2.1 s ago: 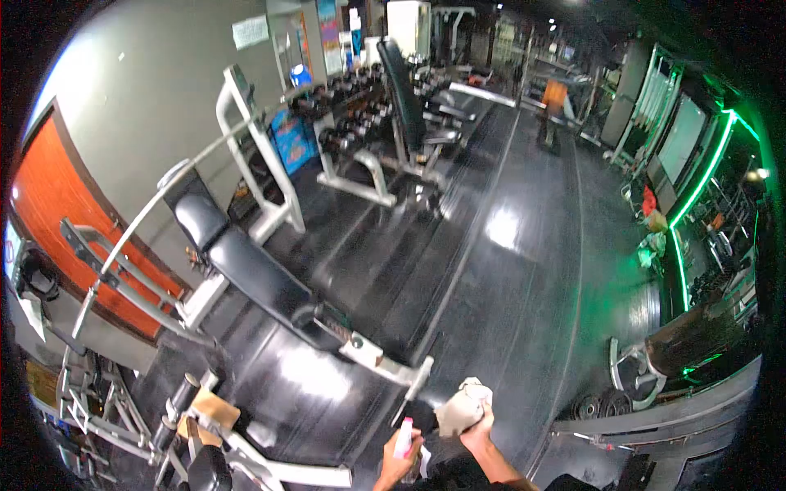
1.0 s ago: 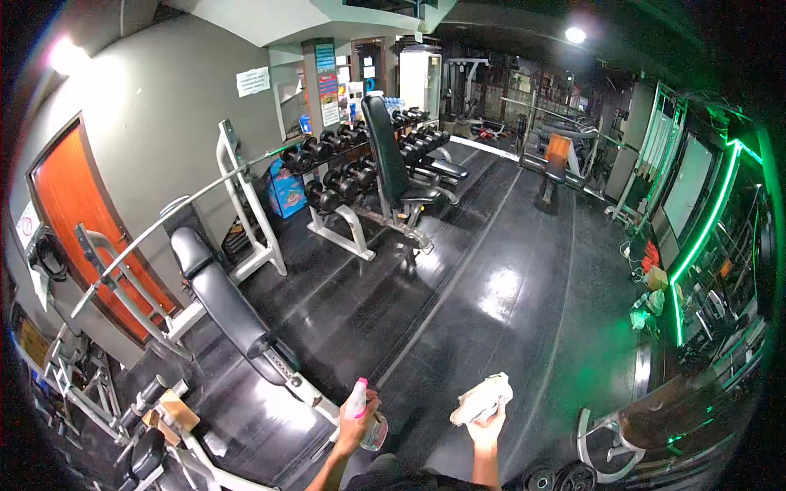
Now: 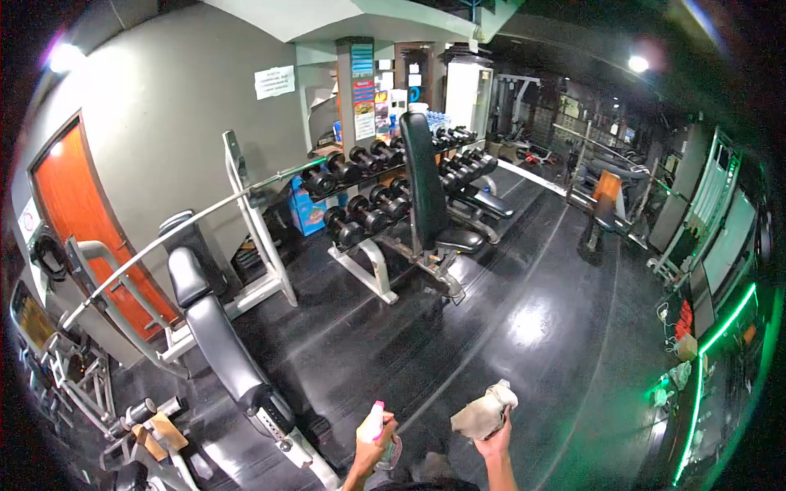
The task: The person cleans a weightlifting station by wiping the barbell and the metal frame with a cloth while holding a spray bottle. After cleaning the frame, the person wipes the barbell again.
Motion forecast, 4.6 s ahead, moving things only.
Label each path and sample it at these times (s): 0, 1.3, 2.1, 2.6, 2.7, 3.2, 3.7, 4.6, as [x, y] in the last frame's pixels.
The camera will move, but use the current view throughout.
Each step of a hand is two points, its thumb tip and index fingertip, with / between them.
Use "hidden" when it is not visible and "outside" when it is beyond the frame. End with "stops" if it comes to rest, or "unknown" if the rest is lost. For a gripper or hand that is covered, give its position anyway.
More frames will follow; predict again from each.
spray bottle with pink nozzle: [376, 425] [292, 275] [213, 252] [189, 235] [187, 232] [186, 235] [196, 226] [183, 245]
off-white cleaning cloth: [485, 412] [329, 231] [258, 225] [231, 219] [229, 215] [229, 219] [226, 215] [200, 210]
left hand: [394, 419]/[392, 415] [301, 268]/[291, 265] [217, 247]/[209, 244] [191, 229]/[185, 229] [190, 227]/[187, 226] [191, 230]/[188, 229] [200, 222]/[200, 223] [189, 240]/[189, 240]
right hand: [510, 403]/[490, 395] [338, 214]/[325, 220] [261, 214]/[256, 220] [234, 209]/[229, 215] [233, 207]/[228, 212] [234, 210]/[230, 214] [230, 207]/[227, 210] [204, 212]/[202, 209]

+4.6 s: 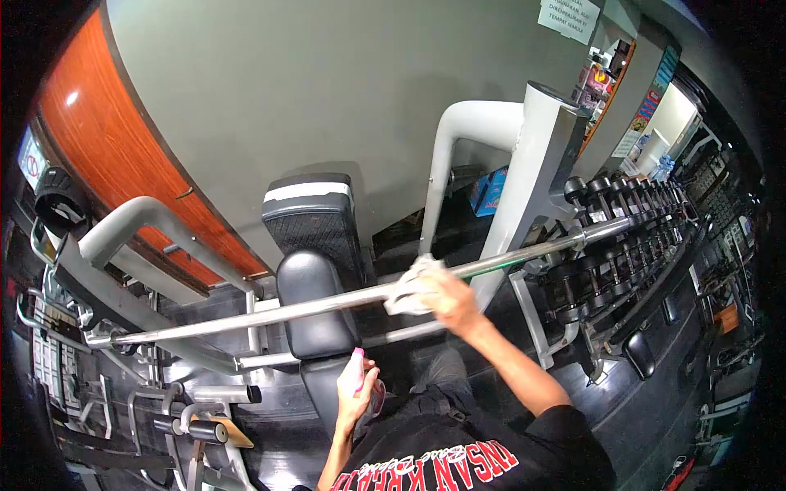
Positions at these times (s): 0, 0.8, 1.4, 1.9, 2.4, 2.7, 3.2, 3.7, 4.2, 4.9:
spray bottle with pink nozzle: [356, 373] [324, 379] [336, 382] [337, 378] [334, 381] [331, 381] [340, 376] stops
off-white cleaning cloth: [414, 286] [375, 346] [434, 318] [439, 276] [391, 321] [426, 278] [484, 261] [381, 295] [366, 294] [354, 305]
left hand: [375, 367]/[371, 359] [340, 366]/[328, 350] [351, 369]/[343, 356] [356, 365]/[350, 355] [351, 368]/[344, 358] [349, 370]/[339, 354] [355, 366]/[348, 355] [359, 365]/[355, 357] [361, 367]/[353, 354] [361, 370]/[354, 361]
right hand: [427, 299]/[422, 290] [381, 326]/[373, 320] [455, 292]/[432, 291] [443, 291]/[440, 269] [397, 327]/[403, 299] [437, 287]/[432, 260] [491, 272]/[494, 249] [400, 307]/[384, 285] [385, 307]/[370, 285] [373, 317]/[353, 294]

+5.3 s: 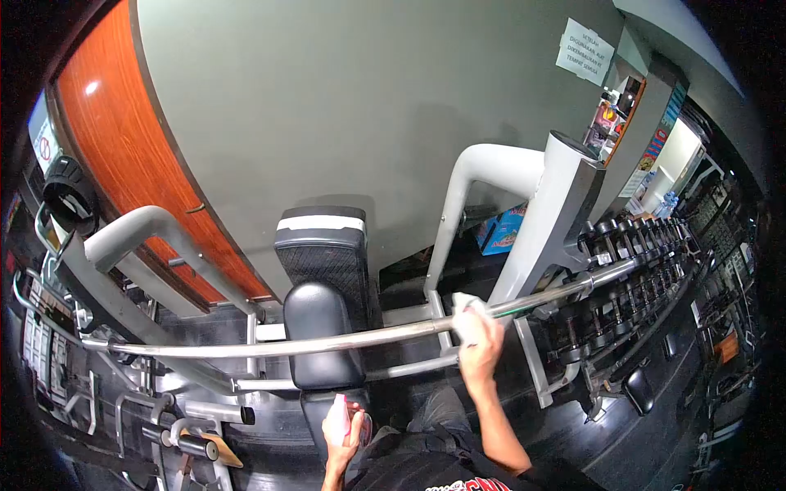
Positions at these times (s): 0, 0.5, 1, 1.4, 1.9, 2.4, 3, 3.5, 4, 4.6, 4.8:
spray bottle with pink nozzle: [343, 419] [341, 422] [337, 422] [337, 419] [358, 411] [364, 411] [356, 412] [361, 407] [356, 411] [359, 415] [362, 416]
off-white cleaning cloth: [469, 318] [396, 375] [386, 368] [501, 324] [411, 353] [410, 338] [468, 325] [481, 320] [417, 316] [446, 305] [368, 320]
left hand: [360, 408]/[355, 401] [356, 414]/[352, 407] [354, 412]/[350, 407] [354, 410]/[350, 403] [374, 405]/[370, 399] [382, 404]/[378, 398] [371, 405]/[368, 397] [376, 401]/[373, 393] [375, 404]/[370, 397] stops
right hand: [470, 333]/[468, 308] [401, 372]/[398, 363] [391, 349]/[379, 344] [514, 319]/[514, 309] [426, 356]/[424, 334] [418, 357]/[410, 334] [477, 325]/[478, 304] [479, 326]/[497, 293] [428, 328]/[419, 311] [449, 299]/[454, 294] [371, 320]/[372, 313]

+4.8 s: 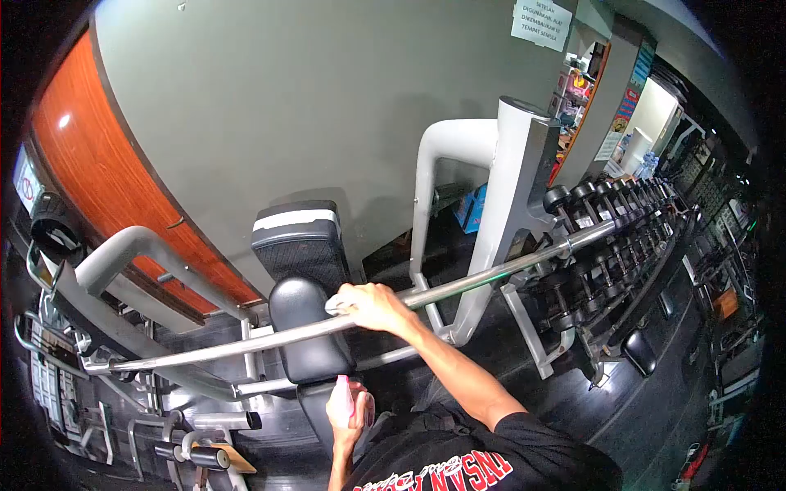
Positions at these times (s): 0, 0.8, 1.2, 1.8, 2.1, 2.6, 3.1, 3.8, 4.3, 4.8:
spray bottle with pink nozzle: [345, 399] [350, 400] [339, 409] [335, 413] [328, 419] [328, 423] [339, 410] [369, 404] [375, 398] [378, 393]
off-white cleaning cloth: [340, 304] [373, 312] [481, 273] [353, 361] [369, 348] [486, 303] [388, 348] [417, 320] [411, 320] [458, 273]
left hand: [361, 389]/[357, 382] [366, 390]/[360, 383] [355, 396]/[351, 391] [352, 400]/[347, 393] [343, 405]/[337, 398] [344, 409]/[338, 402] [355, 397]/[351, 389] [389, 395]/[385, 389] [395, 393]/[391, 386] [400, 390]/[397, 383]
right hand: [342, 303]/[343, 297] [383, 324]/[369, 309] [475, 289]/[481, 269] [359, 346]/[350, 343] [378, 327]/[361, 330] [500, 291]/[491, 282] [395, 345]/[392, 330] [429, 321]/[427, 304] [421, 329]/[413, 313] [460, 292]/[452, 275]

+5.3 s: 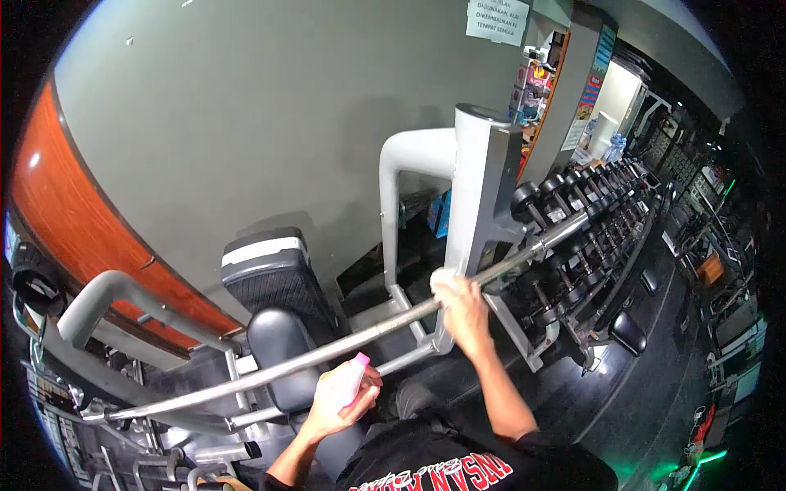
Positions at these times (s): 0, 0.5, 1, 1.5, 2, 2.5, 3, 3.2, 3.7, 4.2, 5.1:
spray bottle with pink nozzle: [351, 381] [338, 275] [385, 250] [391, 248] [393, 248] [390, 247] [386, 239] [385, 252] [377, 251] [386, 260] [368, 236]
off-white cleaning cloth: [446, 282] [428, 262] [423, 258] [487, 311] [493, 346] [481, 346] [472, 226] [486, 133] [466, 222] [485, 133] [470, 101]
left hand: [377, 384]/[373, 375] [363, 285]/[363, 271] [398, 258]/[401, 249] [407, 254]/[409, 241] [410, 252]/[411, 243] [407, 247]/[406, 245] [405, 241]/[404, 234] [404, 251]/[403, 245] [399, 251]/[398, 244] [405, 265]/[405, 258] [388, 240]/[388, 234]
right hand: [448, 300]/[438, 286] [437, 266]/[436, 247] [430, 270]/[431, 250] [495, 319]/[505, 308] [503, 354]/[517, 344] [487, 354]/[502, 346] [477, 241]/[498, 212] [491, 164]/[480, 124] [464, 249]/[465, 220] [490, 170]/[477, 132] [478, 96]/[479, 87]

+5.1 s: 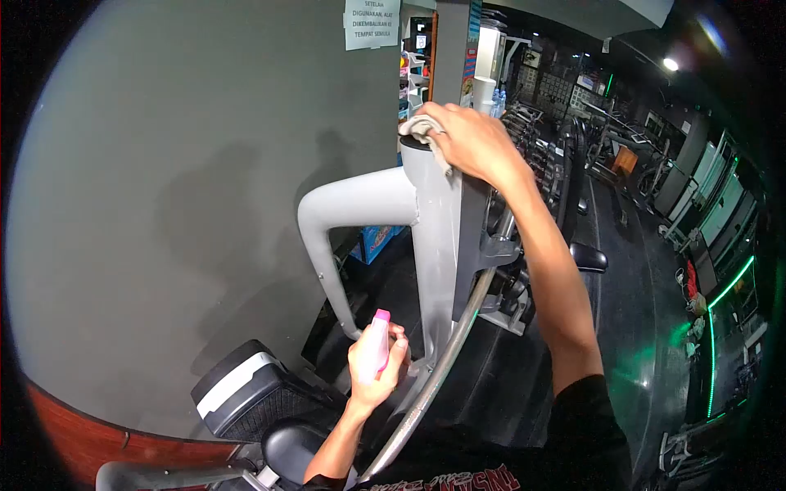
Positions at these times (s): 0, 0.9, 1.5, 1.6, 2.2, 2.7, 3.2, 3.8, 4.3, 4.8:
spray bottle with pink nozzle: [378, 341] [341, 335] [337, 300] [327, 300] [311, 306] [312, 308] [333, 312] [333, 318] [303, 316] [288, 317]
off-white cleaning cloth: [425, 134] [404, 128] [452, 121] [457, 125] [405, 129] [405, 132] [410, 157] [403, 180] [346, 185] [304, 209]
left hand: [403, 335]/[399, 328] [366, 329]/[360, 319] [358, 287]/[350, 291] [346, 286]/[339, 291] [323, 294]/[319, 300] [327, 298]/[317, 292] [352, 304]/[346, 295] [352, 309]/[347, 301] [320, 305]/[315, 301] [302, 306]/[296, 301]
right hand: [435, 126]/[430, 113] [371, 165]/[369, 163] [465, 127]/[470, 99] [467, 127]/[474, 100] [430, 144]/[408, 116] [377, 154]/[379, 141] [377, 164]/[376, 148] [361, 173]/[356, 159] [314, 190]/[314, 177] [290, 222]/[289, 213]

